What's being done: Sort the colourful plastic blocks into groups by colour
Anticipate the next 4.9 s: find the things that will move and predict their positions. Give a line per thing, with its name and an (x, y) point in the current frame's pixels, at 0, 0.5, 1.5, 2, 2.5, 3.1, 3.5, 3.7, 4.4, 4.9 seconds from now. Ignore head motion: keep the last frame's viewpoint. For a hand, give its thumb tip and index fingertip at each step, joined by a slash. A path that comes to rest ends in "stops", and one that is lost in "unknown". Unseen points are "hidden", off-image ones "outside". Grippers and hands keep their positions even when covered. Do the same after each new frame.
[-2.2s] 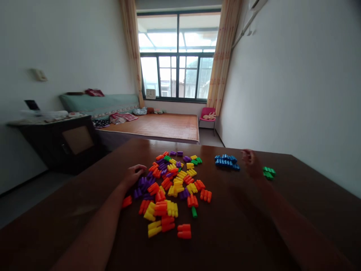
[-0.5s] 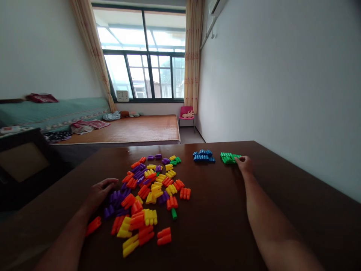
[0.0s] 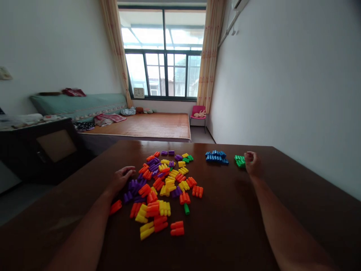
green plastic block: (186, 160) (185, 160) (244, 150) (249, 159) hidden hidden hidden hidden hidden hidden
green plastic block: (191, 158) (191, 158) (191, 158) (191, 158) (191, 158) (196, 161) (257, 155) (259, 164) (257, 170) (257, 170)
green plastic block: (170, 168) (170, 168) (170, 168) (170, 168) (170, 168) (170, 168) (170, 168) (170, 168) (170, 168) (177, 164)
left hand: (135, 171)/(135, 170) (133, 169)/(132, 179) (133, 169)/(132, 177) (133, 169)/(132, 177) (131, 167)/(133, 175) (134, 170)/(135, 171) (133, 171)/(134, 170) (133, 171)/(134, 169) (134, 171)/(135, 170) (134, 171)/(136, 171)
right hand: (243, 154)/(244, 154) (187, 162)/(183, 159) (242, 152)/(246, 152) (250, 155)/(253, 160) (204, 157)/(203, 156) (195, 163)/(195, 160) (255, 159)/(258, 159) (260, 169)/(263, 169) (210, 160)/(208, 159) (173, 170)/(168, 166)

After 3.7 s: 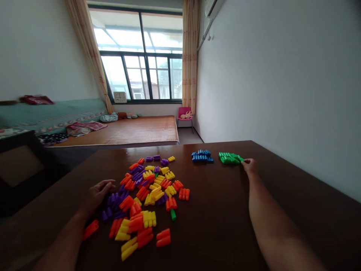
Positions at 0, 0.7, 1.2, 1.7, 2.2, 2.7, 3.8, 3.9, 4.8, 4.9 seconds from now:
green plastic block: (157, 175) (157, 175) (164, 170) (172, 165) (243, 161) hidden hidden hidden hidden hidden
yellow plastic block: hidden hidden hidden (158, 197) (158, 197) (158, 197) (162, 191) (164, 189) (198, 170) (198, 170)
right hand: (242, 163)/(245, 163) (196, 161)/(194, 160) (160, 176)/(154, 173) (175, 164)/(174, 163) (244, 157)/(246, 158) unknown

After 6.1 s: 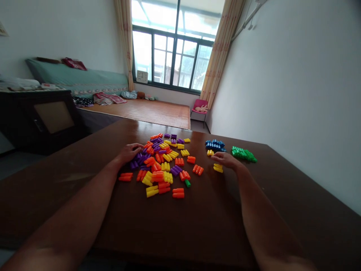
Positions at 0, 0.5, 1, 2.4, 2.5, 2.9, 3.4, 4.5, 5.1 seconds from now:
yellow plastic block: (218, 168) (226, 157) (219, 156) stops
yellow plastic block: (185, 153) (185, 153) (185, 153) (185, 160) (187, 159) (210, 158) stops
yellow plastic block: (174, 154) (174, 154) (174, 154) (174, 154) (174, 154) (174, 154) (174, 154) (230, 157) (219, 161)
right hand: (213, 158)/(214, 159) (225, 159)/(226, 156) (220, 159)/(220, 156) (187, 162)/(188, 157) (188, 161)/(189, 156) (210, 161)/(212, 159) (188, 159)/(184, 156) (230, 156)/(234, 156) (220, 161)/(224, 163)

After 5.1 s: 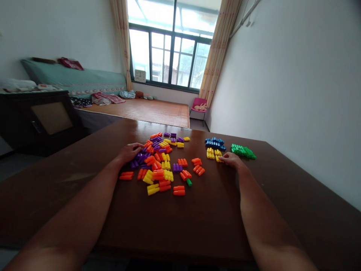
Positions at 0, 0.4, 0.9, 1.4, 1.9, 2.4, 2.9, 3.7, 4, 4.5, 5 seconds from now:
yellow plastic block: (148, 178) (148, 178) (148, 178) (158, 173) (181, 154) (227, 147) (219, 159) hidden hidden hidden hidden
yellow plastic block: (180, 145) (180, 145) (180, 145) (180, 145) (180, 145) (180, 145) (180, 145) (175, 145) (174, 147) (179, 149) (205, 142)
right hand: (220, 158)/(224, 160) (210, 147)/(212, 151) (173, 168)/(169, 161) (160, 177)/(153, 176) (183, 160)/(185, 154) (225, 149)/(228, 149) (216, 157)/(222, 157) (174, 145)/(176, 137) (174, 149)/(173, 143) (182, 147)/(181, 145) (206, 146)/(205, 141)

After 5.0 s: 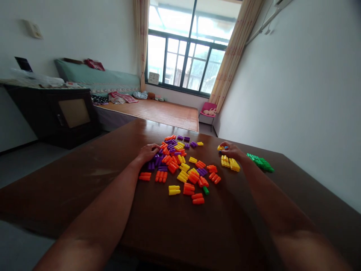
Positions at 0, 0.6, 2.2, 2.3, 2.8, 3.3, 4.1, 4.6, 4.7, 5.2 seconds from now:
yellow plastic block: (221, 148) (225, 157) hidden hidden hidden hidden hidden hidden hidden hidden
yellow plastic block: hidden hidden (181, 149) (181, 149) (181, 149) (181, 149) (181, 149) (187, 148) (193, 149) (247, 166)
right hand: (221, 152)/(219, 148) (226, 159)/(223, 153) (208, 152)/(202, 151) (208, 154)/(200, 152) (205, 160)/(207, 157) unknown

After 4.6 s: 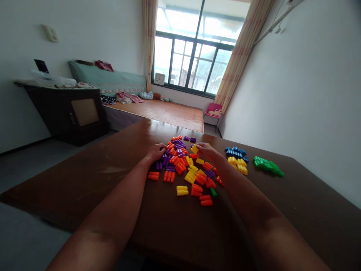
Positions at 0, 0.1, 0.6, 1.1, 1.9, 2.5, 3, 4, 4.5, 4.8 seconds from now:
yellow plastic block: (195, 149) (201, 150) (256, 169) (249, 167) (254, 174) hidden hidden hidden hidden hidden
yellow plastic block: hidden hidden (193, 168) (193, 168) (193, 168) (222, 149) (249, 165) hidden hidden hidden
yellow plastic block: hidden hidden (189, 160) (189, 160) (189, 160) (189, 160) (189, 160) (194, 162) (203, 161) (248, 152)
right hand: (193, 145)/(194, 150) (202, 145)/(202, 148) (261, 168)/(260, 169) (252, 166)/(251, 165) (221, 164)/(218, 163) (225, 152)/(227, 151) (249, 163)/(251, 167) (192, 160)/(192, 157) (208, 164)/(205, 158) (246, 155)/(248, 152)

